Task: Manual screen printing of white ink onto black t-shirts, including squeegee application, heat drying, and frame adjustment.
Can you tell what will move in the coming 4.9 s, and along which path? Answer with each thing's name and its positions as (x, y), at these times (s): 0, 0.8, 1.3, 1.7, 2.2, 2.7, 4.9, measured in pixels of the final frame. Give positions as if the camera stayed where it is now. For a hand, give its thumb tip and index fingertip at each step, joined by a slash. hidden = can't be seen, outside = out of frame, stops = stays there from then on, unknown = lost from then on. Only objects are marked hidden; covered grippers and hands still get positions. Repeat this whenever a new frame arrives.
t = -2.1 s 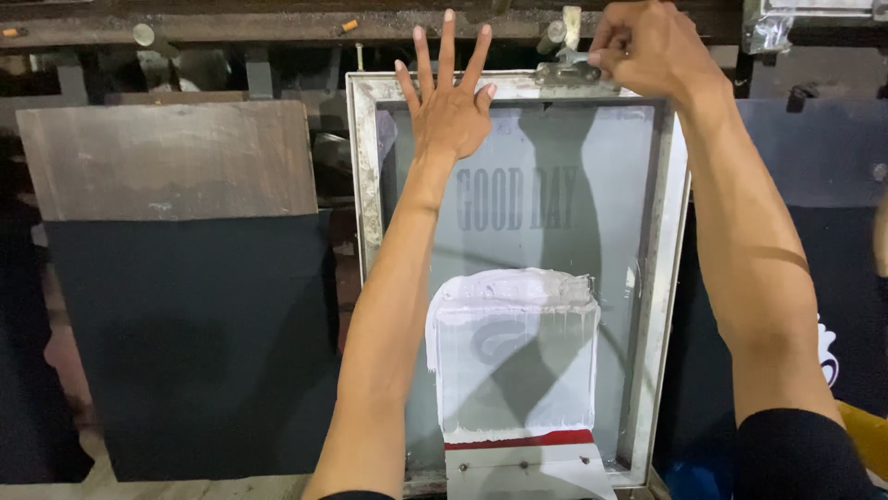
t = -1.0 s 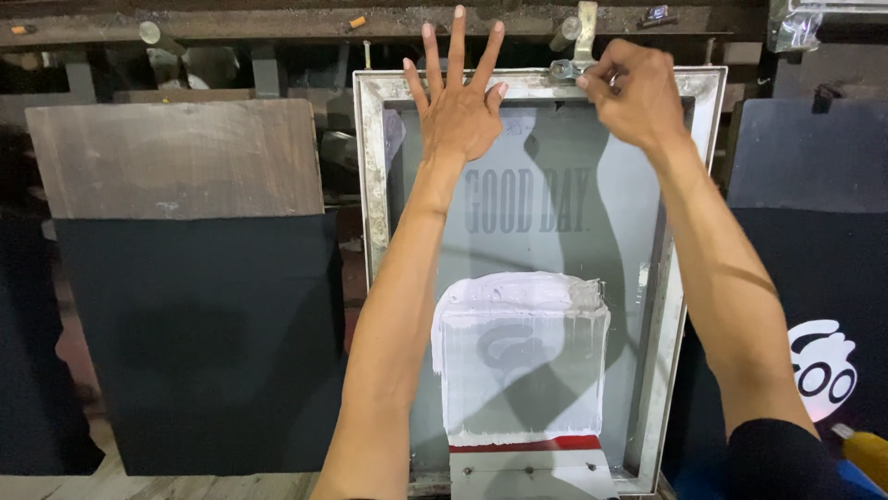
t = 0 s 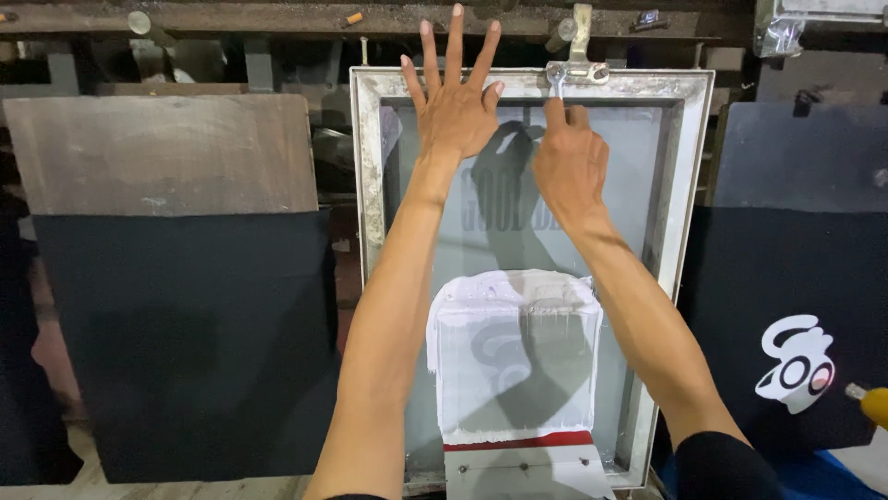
small silver wrench: (558, 86) (574, 81) (559, 72) (554, 78) (549, 85) (591, 63) hidden
right hand: (566, 141)/(551, 122) (577, 99)/(574, 76) (590, 89)/(566, 71) (586, 88)/(569, 71) (565, 75)/(568, 68) (604, 73)/(602, 51) unknown

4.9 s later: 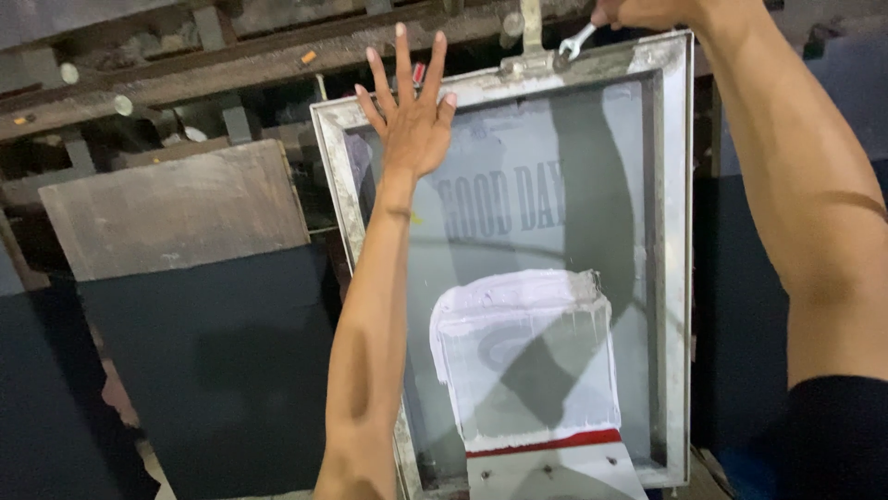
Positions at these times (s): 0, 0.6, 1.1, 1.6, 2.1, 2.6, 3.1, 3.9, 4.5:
small silver wrench: hidden hidden (587, 50) (595, 70) (577, 82) (576, 86) (580, 82) (570, 86) (564, 89)

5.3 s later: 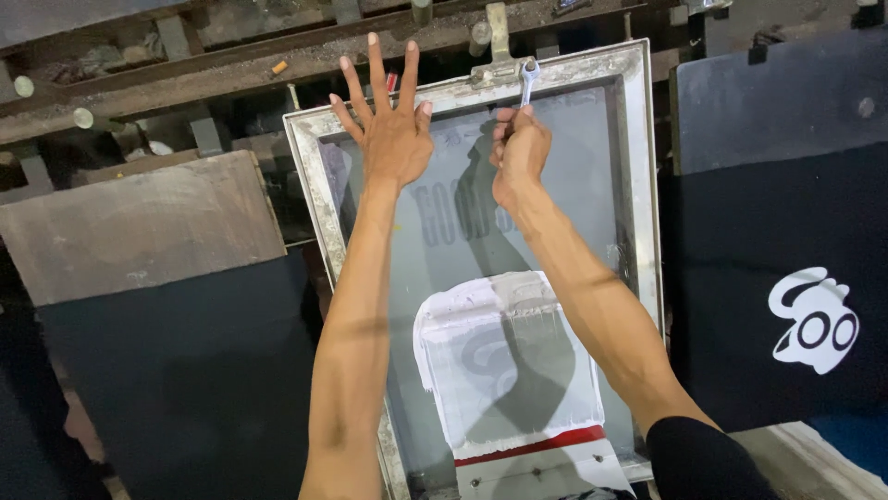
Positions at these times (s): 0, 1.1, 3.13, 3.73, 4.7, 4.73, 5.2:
small silver wrench: (527, 86) (525, 86) hidden (534, 48) stops

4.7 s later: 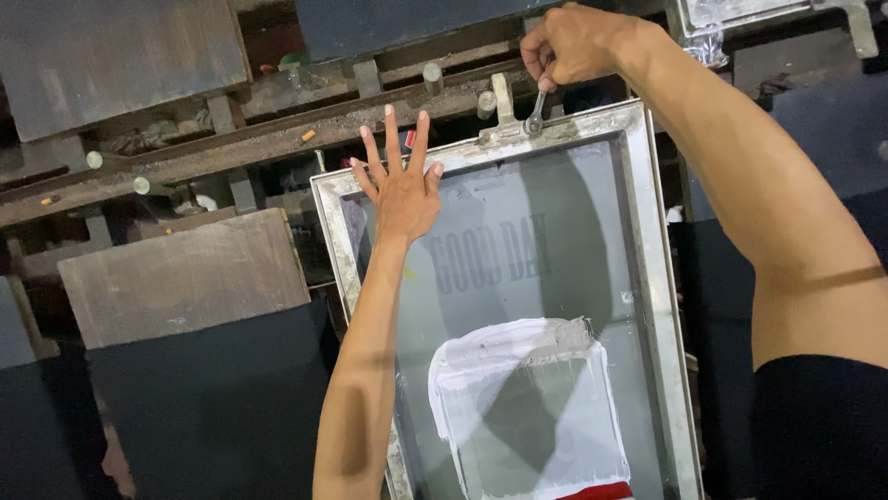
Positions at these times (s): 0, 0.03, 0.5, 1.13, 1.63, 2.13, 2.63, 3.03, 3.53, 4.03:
small silver wrench: (538, 107) (538, 106) (539, 107) (539, 108) (539, 107) (539, 51) hidden hidden hidden hidden
metal squeegee with red blade: (597, 493) (597, 493) (597, 493) (597, 493) (597, 493) (597, 493) (597, 493) outside outside (527, 378)
left hand: (436, 157)/(423, 115) (436, 157)/(422, 115) (439, 158)/(422, 115) (438, 159)/(421, 115) (436, 158)/(423, 116) (440, 159)/(426, 116) (434, 166)/(414, 123) outside outside (450, 386)/(461, 396)
right hand: (547, 85)/(547, 82) (547, 85)/(547, 82) (547, 85)/(548, 81) (551, 86)/(551, 81) (545, 84)/(549, 84) (573, 19)/(558, 33) (585, 289)/(578, 289) outside outside (600, 368)/(597, 375)

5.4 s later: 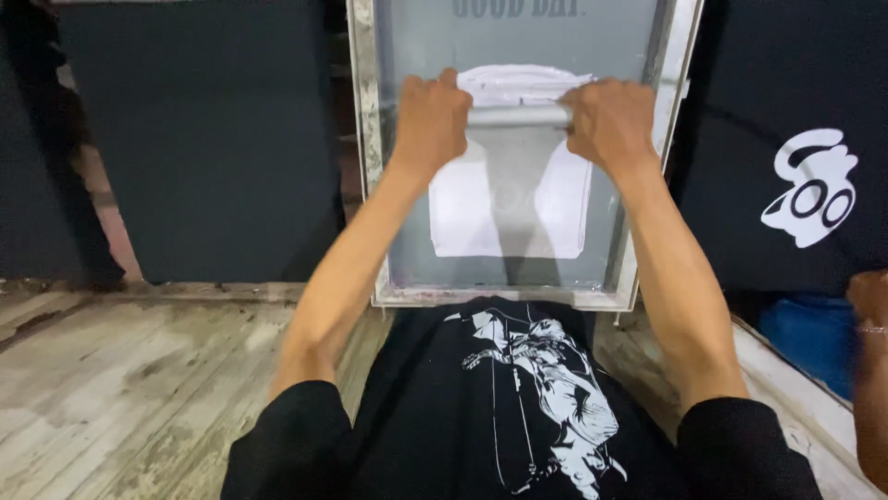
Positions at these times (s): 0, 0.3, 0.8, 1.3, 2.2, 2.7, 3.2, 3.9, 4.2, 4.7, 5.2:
metal squeegee with red blade: (516, 115) (512, 98) (510, 139) (508, 193) (506, 256) (506, 121) (503, 129) (516, 101) (522, 105) (520, 127) (516, 130)
left hand: (448, 128)/(454, 130) (429, 110)/(440, 113) (427, 150)/(441, 151) (434, 200)/(442, 208) (444, 245)/(448, 239) (426, 129)/(438, 138) (433, 140)/(441, 142) (429, 101)/(445, 109) (441, 99)/(455, 108) (442, 124)/(455, 140) (450, 122)/(458, 126)
right hand: (580, 134)/(572, 127) (567, 113)/(579, 106) (576, 149)/(566, 147) (566, 189)/(550, 179) (561, 260)/(554, 243) (585, 134)/(550, 106) (589, 141)/(565, 137) (590, 115)/(573, 104) (595, 123)/(575, 117) (602, 143)/(572, 132) (582, 144)/(561, 131)

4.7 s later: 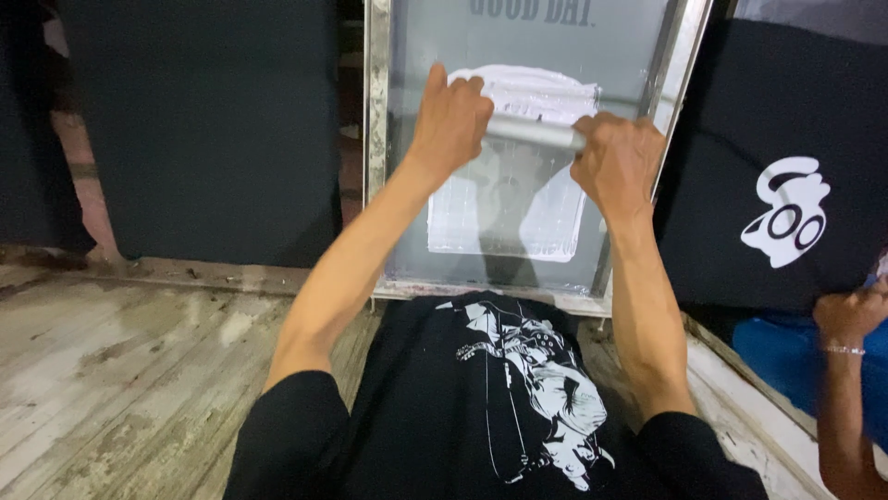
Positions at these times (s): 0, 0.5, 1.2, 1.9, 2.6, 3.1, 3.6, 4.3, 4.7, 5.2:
metal squeegee with red blade: (531, 131) (527, 134) (517, 154) (502, 277) (514, 205) (527, 183) (645, 231) (642, 212) (649, 217) (648, 215)
aluminium screen printing frame: (520, 122) (520, 122) (520, 122) (520, 122) (520, 122) (520, 122) (519, 151) (510, 148) (521, 159) (526, 145)
left hand: (454, 121)/(466, 138) (463, 120)/(472, 124) (437, 144)/(447, 154) (449, 269)/(458, 263) (454, 206)/(464, 201) (455, 166)/(486, 140) (371, 171)/(363, 148) (348, 151)/(351, 143) (366, 154)/(365, 142) (375, 156)/(372, 139)
right hand: (607, 153)/(580, 141) (587, 153)/(569, 139) (594, 162)/(566, 151) (546, 295)/(538, 278) (576, 222)/(562, 208) (563, 196)/(581, 197) (607, 264)/(631, 248) (607, 244)/(627, 243) (611, 247)/(629, 247) (611, 245)/(627, 238)

